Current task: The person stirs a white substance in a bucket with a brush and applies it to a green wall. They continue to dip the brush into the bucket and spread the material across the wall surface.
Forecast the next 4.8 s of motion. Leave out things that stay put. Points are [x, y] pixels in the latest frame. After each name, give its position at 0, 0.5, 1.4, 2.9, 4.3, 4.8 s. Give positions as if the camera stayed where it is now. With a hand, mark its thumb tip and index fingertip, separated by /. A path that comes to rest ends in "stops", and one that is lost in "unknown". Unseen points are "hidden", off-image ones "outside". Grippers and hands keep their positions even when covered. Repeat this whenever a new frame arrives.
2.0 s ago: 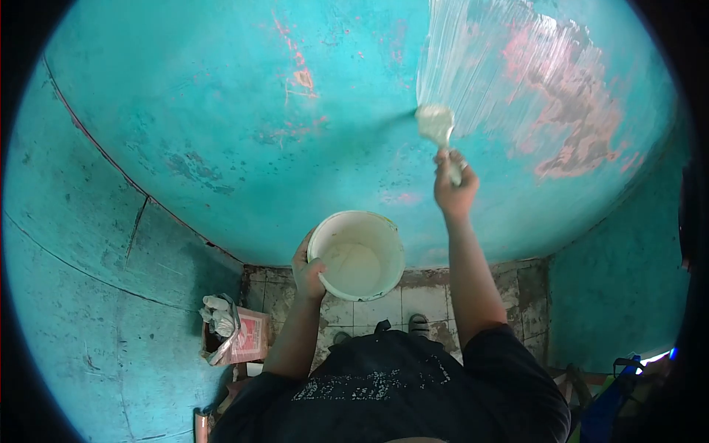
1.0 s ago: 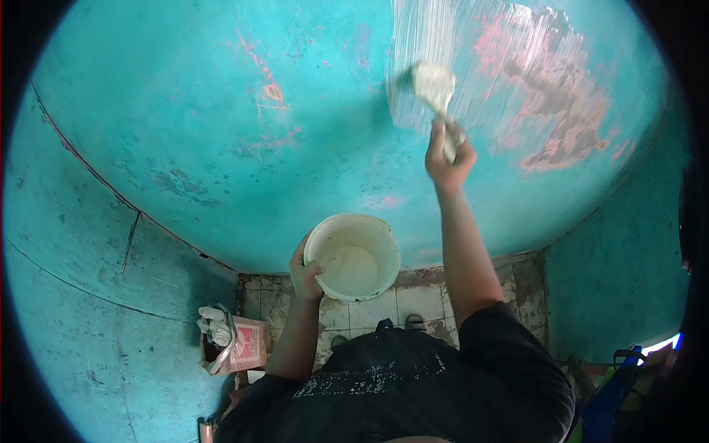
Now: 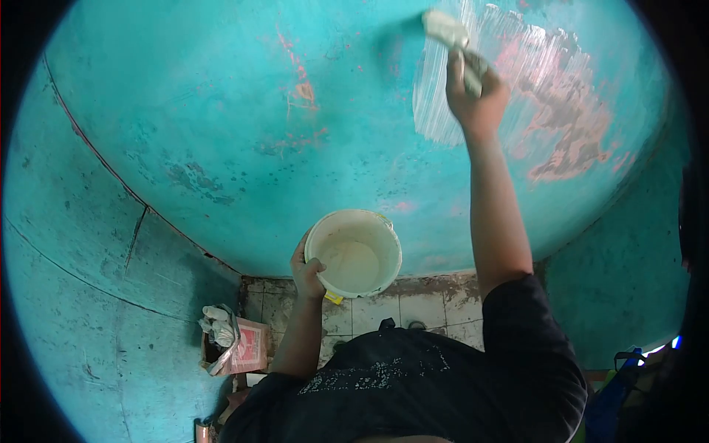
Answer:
white plastic paint bucket: [353, 253] [349, 256] [332, 250] [357, 254] [384, 260] [384, 259]
paint-covered flat brush: [456, 47] [415, 165] [428, 146] outside [398, 262] [390, 261]
left hand: [320, 265]/[318, 227] [316, 264]/[319, 227] [299, 261]/[301, 223] [322, 269]/[322, 226] [359, 269]/[359, 226] [359, 264]/[357, 222]
right hand: [453, 52]/[464, 50] [415, 163]/[421, 162] [432, 142]/[433, 144] outside [387, 249]/[405, 261] [381, 257]/[398, 260]

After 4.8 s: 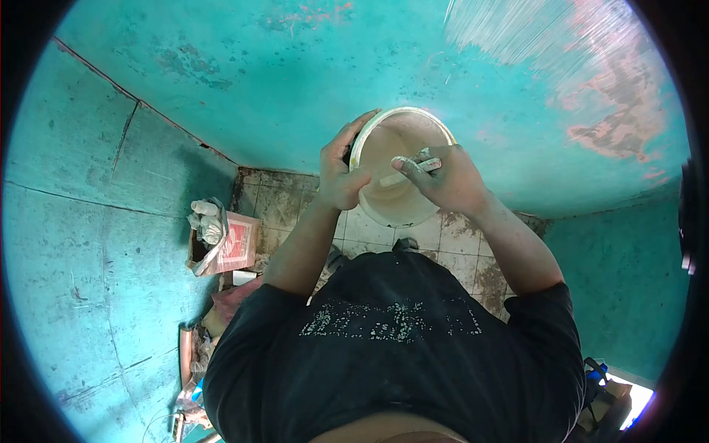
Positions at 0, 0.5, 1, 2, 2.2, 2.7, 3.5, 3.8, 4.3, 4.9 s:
white plastic paint bucket: [402, 167] [393, 170] [386, 142] [325, 144] [329, 149] [335, 149] [341, 157] [339, 159] stops
paint-covered flat brush: [408, 172] [418, 166] [446, 139] outside [435, 50] outside outside hidden [433, 74] hidden
left hand: [370, 167]/[375, 114] [360, 173]/[364, 117] [340, 150]/[340, 96] [283, 160]/[282, 109] [286, 161]/[288, 112] [293, 159]/[296, 111] [296, 166]/[301, 115] [296, 170]/[299, 117] [297, 176]/[303, 127] [293, 173]/[297, 120]
right hand: [399, 164]/[418, 173] [420, 154]/[427, 167] [497, 133]/[470, 139] outside [432, 59]/[440, 54] outside outside unknown

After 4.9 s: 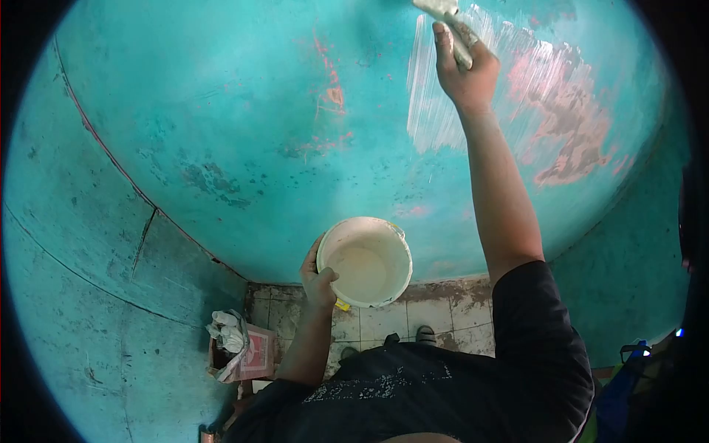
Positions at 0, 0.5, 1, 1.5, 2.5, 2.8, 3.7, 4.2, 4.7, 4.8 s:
white plastic paint bucket: [364, 261] [346, 265] [329, 261] [323, 265] [470, 244] [540, 229] [556, 223] [549, 209] [541, 199] [538, 200]
paint-covered flat brush: [449, 20] [402, 193] [411, 54] [407, 113] [506, 234] [559, 219] [571, 218] [574, 201] [607, 132] [604, 126]
left hand: [333, 274]/[327, 234] [316, 276]/[313, 239] [297, 272]/[294, 234] [291, 278]/[290, 238] [443, 246]/[443, 205] [529, 230]/[520, 194] [546, 225]/[536, 192] [537, 211]/[529, 182] [529, 202]/[518, 174] [527, 205]/[516, 177]
right hand: [438, 28]/[451, 23] [397, 206]/[405, 201] [416, 39]/[419, 43] [399, 126]/[408, 123] [512, 237]/[511, 232] [562, 220]/[558, 213] [584, 206]/[577, 210] [595, 199]/[585, 201] [614, 140]/[606, 136] [609, 132]/[604, 129]

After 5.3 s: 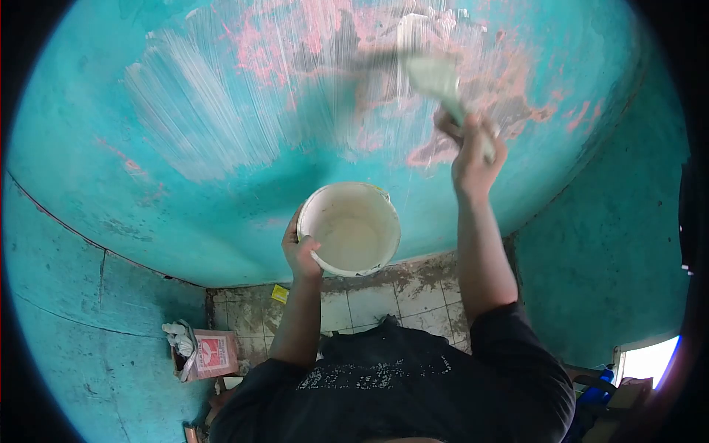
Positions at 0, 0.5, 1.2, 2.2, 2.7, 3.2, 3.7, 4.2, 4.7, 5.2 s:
white plastic paint bucket: [349, 229] [345, 247] [338, 255] [324, 258] [313, 258] [311, 258] [308, 258] [308, 260] [302, 262] [295, 265]
paint-covered flat brush: [450, 100] [426, 123] [478, 11] [432, 55] [407, 116] [399, 98] [387, 42] [384, 153] outside [362, 162]
left hand: [313, 243]/[309, 204] [311, 260]/[307, 222] [301, 270]/[301, 224] [287, 268]/[291, 225] [278, 269]/[280, 227] [275, 268]/[279, 228] [273, 269]/[276, 228] [274, 269]/[276, 229] [267, 274]/[268, 232] [264, 276]/[263, 238]
right hand: [472, 115]/[460, 105] [437, 142]/[429, 136] outside/[482, 16] [441, 37]/[443, 58] [413, 130]/[413, 127] [406, 75]/[405, 97] [385, 64]/[399, 58] [390, 151]/[393, 156] outside [365, 175]/[372, 173]

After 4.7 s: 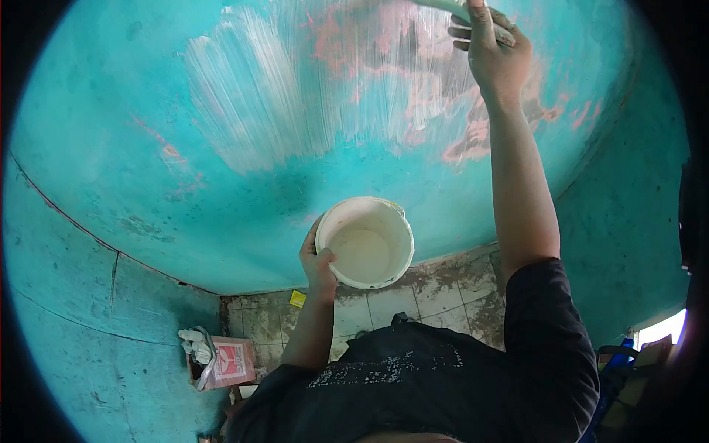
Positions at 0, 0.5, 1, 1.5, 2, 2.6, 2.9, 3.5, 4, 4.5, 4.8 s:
white plastic paint bucket: [364, 243] [356, 247] [350, 248] [334, 253] [331, 259] [399, 225] [418, 210] [395, 219] [346, 246] [339, 256] [344, 256]
paint-covered flat brush: [463, 12] [419, 150] [409, 51] [398, 134] [403, 196] [425, 226] [471, 188] [466, 126] [440, 149] [419, 177] [424, 185]
left hand: [331, 256]/[328, 216] [324, 260]/[321, 223] [319, 262]/[315, 224] [303, 266]/[300, 228] [299, 270]/[298, 232] [367, 233]/[365, 186] [390, 221]/[381, 180] [368, 231]/[358, 197] [316, 259]/[310, 224] [311, 266]/[310, 232] [315, 266]/[314, 233]
right hand: outside/[468, 10] [422, 161]/[427, 160] [410, 35]/[420, 47] [400, 150]/[405, 149] [425, 188]/[420, 195] [425, 228]/[427, 220] [494, 179]/[485, 183] [487, 143]/[473, 133] [459, 166]/[451, 157] [432, 191]/[426, 185] [435, 183]/[427, 183]

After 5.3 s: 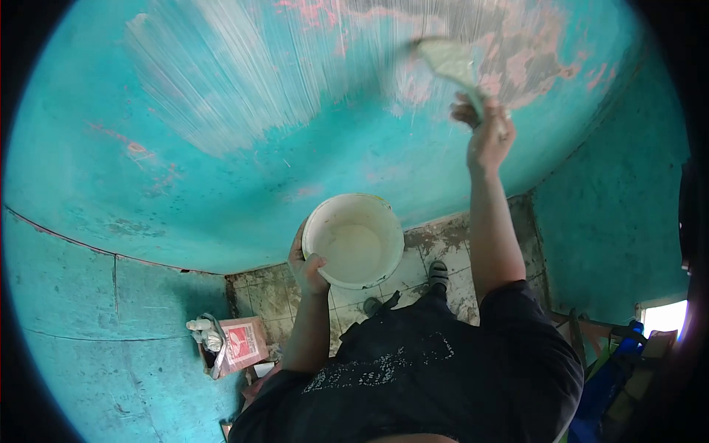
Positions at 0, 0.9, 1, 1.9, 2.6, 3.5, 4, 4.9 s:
white plastic paint bucket: [353, 241] [381, 236] [383, 236] [388, 236] [379, 239] [389, 234] [393, 231] [399, 220]
paint-covered flat brush: [465, 81] [501, 50] [503, 54] [516, 53] [438, 169] [490, 53] [456, 152] [474, 126]
left hand: [320, 260]/[314, 218] [347, 254]/[339, 207] [348, 256]/[341, 208] [352, 252]/[345, 204] [347, 252]/[342, 212] [354, 251]/[348, 203] [359, 245]/[357, 201] [365, 233]/[360, 188]
right hand: [491, 97]/[474, 89] [528, 65]/[506, 59] [525, 74]/[504, 65] [542, 67]/[522, 63] [448, 175]/[443, 175] [504, 72]/[493, 69] [467, 152]/[461, 154] [483, 141]/[477, 142]

